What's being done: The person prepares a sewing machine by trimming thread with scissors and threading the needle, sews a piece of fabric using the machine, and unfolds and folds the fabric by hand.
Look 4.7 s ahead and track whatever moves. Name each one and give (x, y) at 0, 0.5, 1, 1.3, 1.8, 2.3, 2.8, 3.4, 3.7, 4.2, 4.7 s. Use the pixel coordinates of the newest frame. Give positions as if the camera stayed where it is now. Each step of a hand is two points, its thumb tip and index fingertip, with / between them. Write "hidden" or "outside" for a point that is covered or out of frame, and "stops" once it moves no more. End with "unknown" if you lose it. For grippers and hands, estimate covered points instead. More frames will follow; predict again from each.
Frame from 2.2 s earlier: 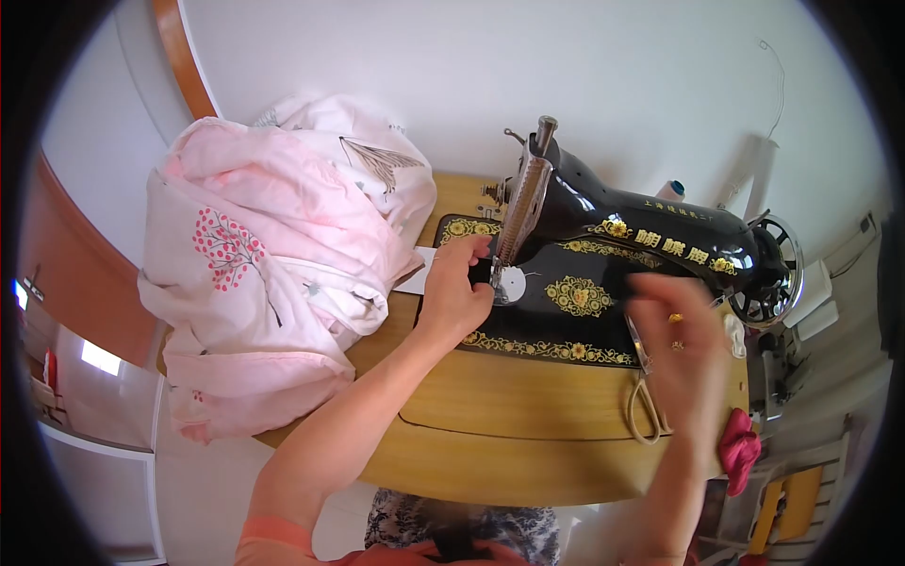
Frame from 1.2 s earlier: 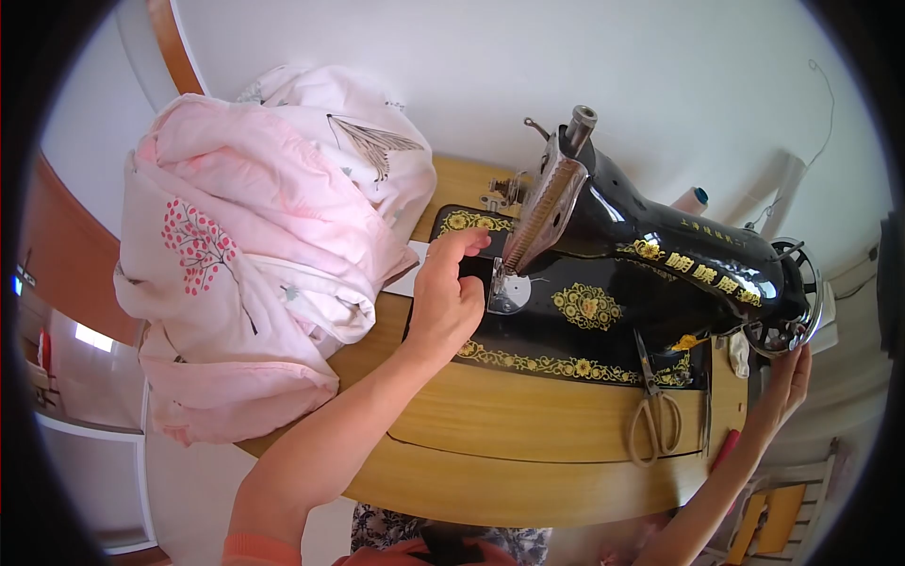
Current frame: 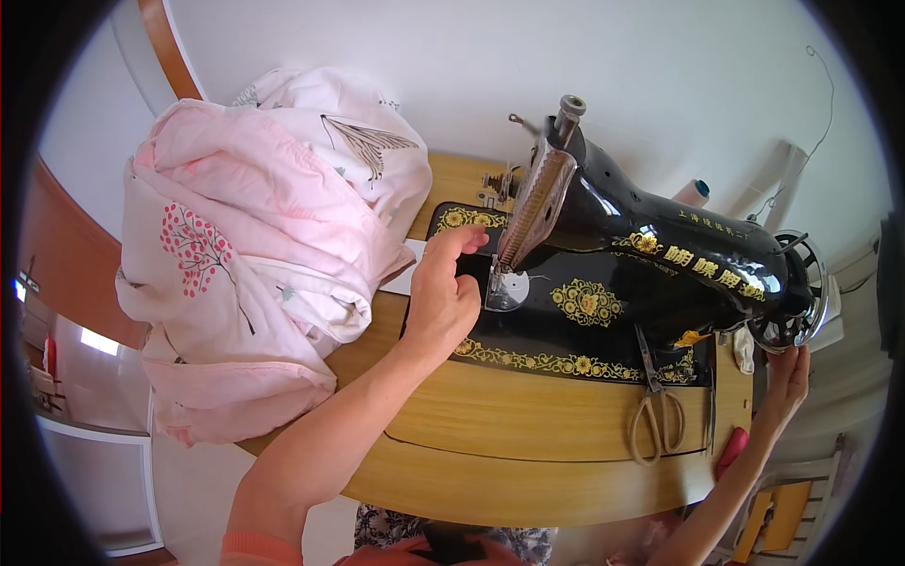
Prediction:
scissors with tan handles: (655, 399) (655, 399) (655, 399) (655, 399) (655, 399) (655, 399) (651, 390) (734, 426) (746, 336) (736, 380) (736, 377)
silver bobbin slide plate: (403, 267) (403, 267) (403, 267) (403, 267) (403, 267) (428, 265) (465, 274) (460, 280) (455, 281) (444, 287) (444, 287)
left hand: (457, 281)/(478, 233) (456, 283)/(480, 233) (459, 283)/(477, 256) (512, 325)/(515, 287) (563, 335)/(539, 287) (433, 280)/(395, 241) (445, 247)/(441, 259) (427, 254)/(435, 261) (464, 303)/(453, 279) (379, 522)/(372, 487) (250, 465)/(212, 431)
right hand: (793, 348)/(789, 333) (801, 342)/(793, 333) (787, 344)/(781, 338) (799, 336)/(792, 333) (794, 337)/(792, 327) (797, 347)/(801, 335) (647, 426)/(660, 414) (742, 453)/(743, 455) (735, 368)/(733, 374) (725, 424)/(729, 421) (403, 384)/(401, 362)

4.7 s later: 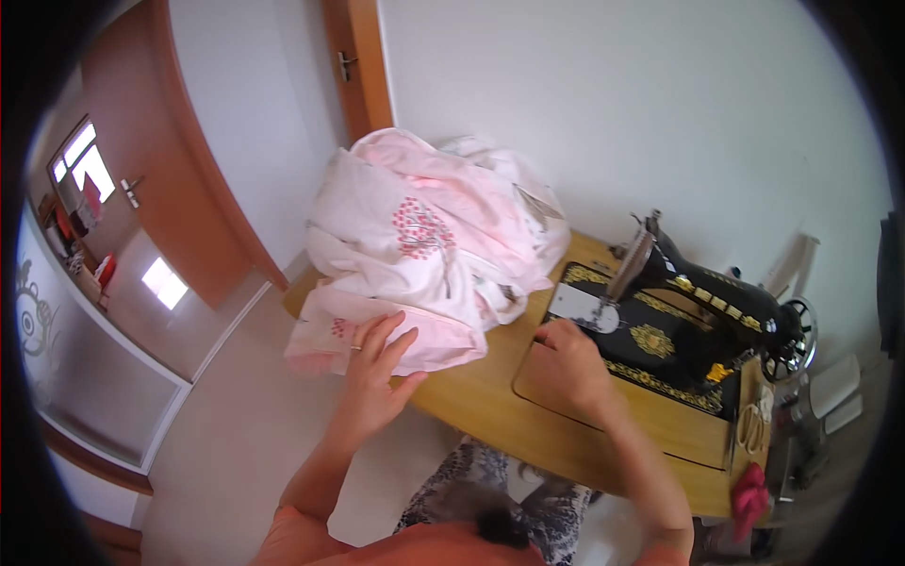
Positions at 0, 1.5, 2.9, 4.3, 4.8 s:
pink and white patterned fabric: (424, 252) (345, 275) (384, 247) (372, 211) (349, 207)
left hand: (419, 376)/(415, 337) (162, 353)/(170, 340) (255, 231)/(269, 213) (60, 229)/(65, 226) (65, 229)/(74, 227)
right hand: (541, 350)/(542, 337) (618, 131)/(623, 129) (483, 162)/(482, 168) outside (669, 23)/(669, 20)

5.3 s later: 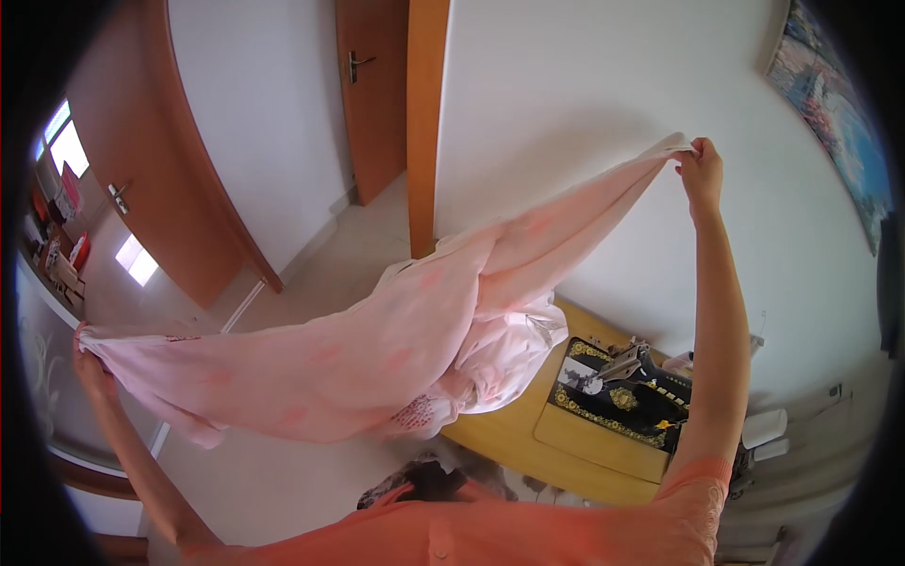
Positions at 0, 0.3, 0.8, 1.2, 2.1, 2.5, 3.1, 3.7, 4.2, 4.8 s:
pink and white patterned fabric: (410, 340) (396, 324) (432, 327) (446, 328) (241, 411) (226, 445) (173, 431) (155, 400) (177, 401) (194, 414)
left hand: (88, 337)/(84, 320) (137, 381)/(137, 360) (330, 364)/(338, 344) (375, 333)/(360, 312) (230, 451)/(228, 435) (223, 474)/(218, 462) (157, 484)/(150, 477) (144, 494)/(138, 483) stops
right hand: (683, 150)/(685, 151) (653, 146)/(658, 148) (526, 332)/(527, 315) (517, 314)/(534, 302) (286, 432)/(287, 411) (249, 442)/(244, 424) (231, 307)/(233, 299) (124, 215)/(131, 203) (130, 231)/(136, 219) (116, 259)/(120, 250)

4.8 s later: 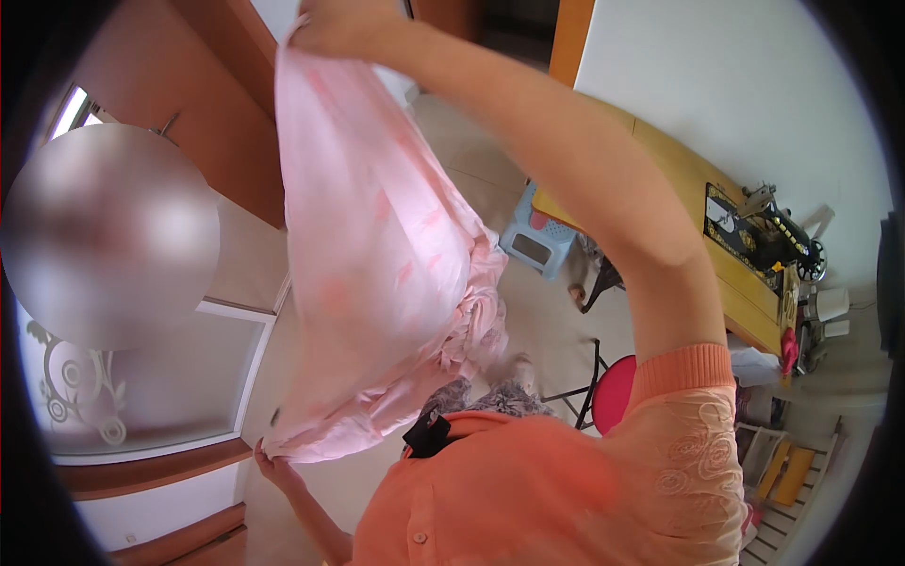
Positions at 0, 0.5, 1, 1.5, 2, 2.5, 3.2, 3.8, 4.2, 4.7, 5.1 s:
pink and white patterned fabric: (385, 276) (440, 326) (379, 349) (349, 370) (344, 372) (339, 368) (344, 387) (334, 377) (323, 293) (404, 267) (397, 290)
left hand: (273, 447)/(263, 436) (323, 398)/(312, 390) (300, 394)/(296, 370) (309, 387)/(298, 363) (307, 391)/(298, 368) (267, 420)/(259, 407) (235, 471)/(231, 468) (260, 391)/(264, 383) (320, 345)/(321, 342) (401, 355)/(391, 350) (407, 371)/(394, 366)
right hand: (299, 36)/(298, 32) (310, 414)/(311, 399) (417, 312)/(415, 296) (332, 388)/(324, 361) (342, 344)/(339, 339) (394, 258)/(387, 257) (492, 183)/(484, 184) (341, 340)/(366, 346) (226, 119)/(237, 109) unknown

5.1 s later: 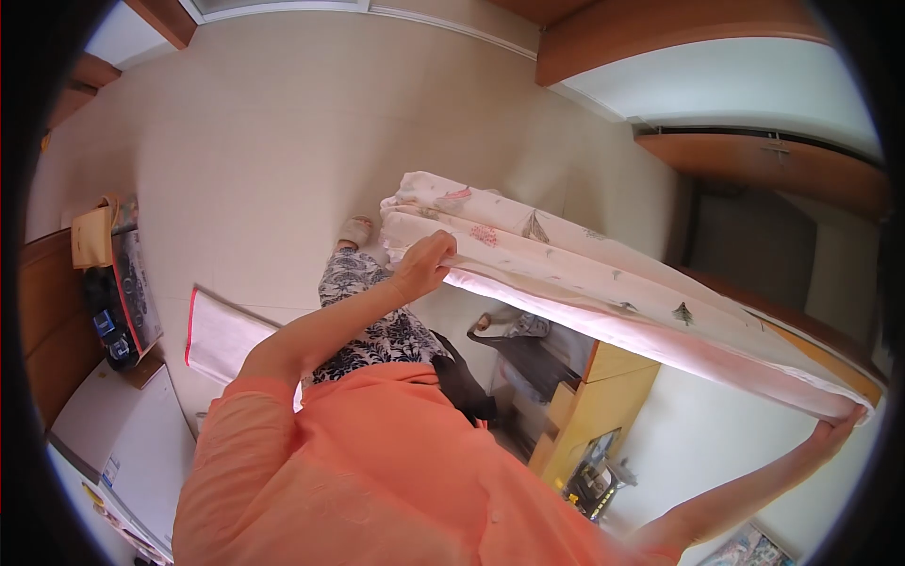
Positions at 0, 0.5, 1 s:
pink and white patterned fabric: (587, 283) (589, 299) (529, 282)
left hand: (443, 263)/(449, 251) (424, 256)/(441, 251) (499, 287)/(524, 290)
right hand: (861, 406)/(860, 394) (824, 414)/(821, 404) (672, 344)/(684, 317)

